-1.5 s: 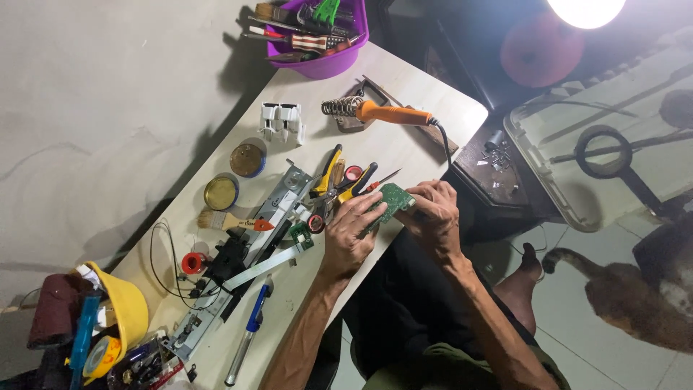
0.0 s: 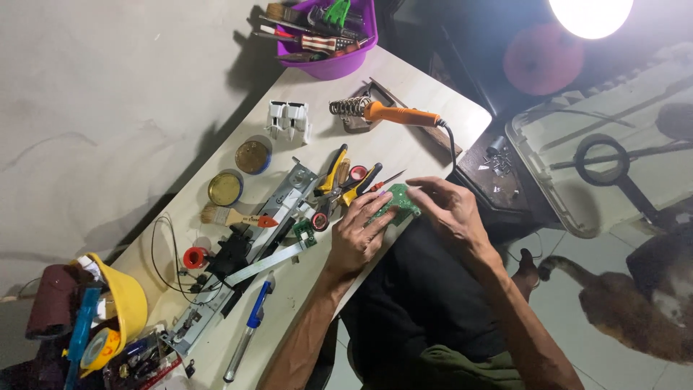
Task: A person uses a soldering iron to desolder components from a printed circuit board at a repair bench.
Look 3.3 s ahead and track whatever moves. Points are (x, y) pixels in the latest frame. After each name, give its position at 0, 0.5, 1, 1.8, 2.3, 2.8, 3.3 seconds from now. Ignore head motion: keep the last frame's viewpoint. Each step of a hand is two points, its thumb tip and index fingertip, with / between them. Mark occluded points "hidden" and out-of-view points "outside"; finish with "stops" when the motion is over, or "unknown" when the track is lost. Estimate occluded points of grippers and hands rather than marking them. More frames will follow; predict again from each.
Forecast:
left hand: (385, 219)/(401, 207) (383, 220)/(401, 206) (396, 222)/(381, 187) (394, 196)/(391, 197) (393, 195)/(391, 196) (390, 198)/(388, 201) (386, 195)/(388, 199)
right hand: (407, 193)/(404, 181) (396, 195)/(397, 194) (398, 194)/(401, 196) (397, 195)/(401, 195) (395, 197)/(397, 198) (398, 168)/(405, 139) (388, 122)/(389, 104)

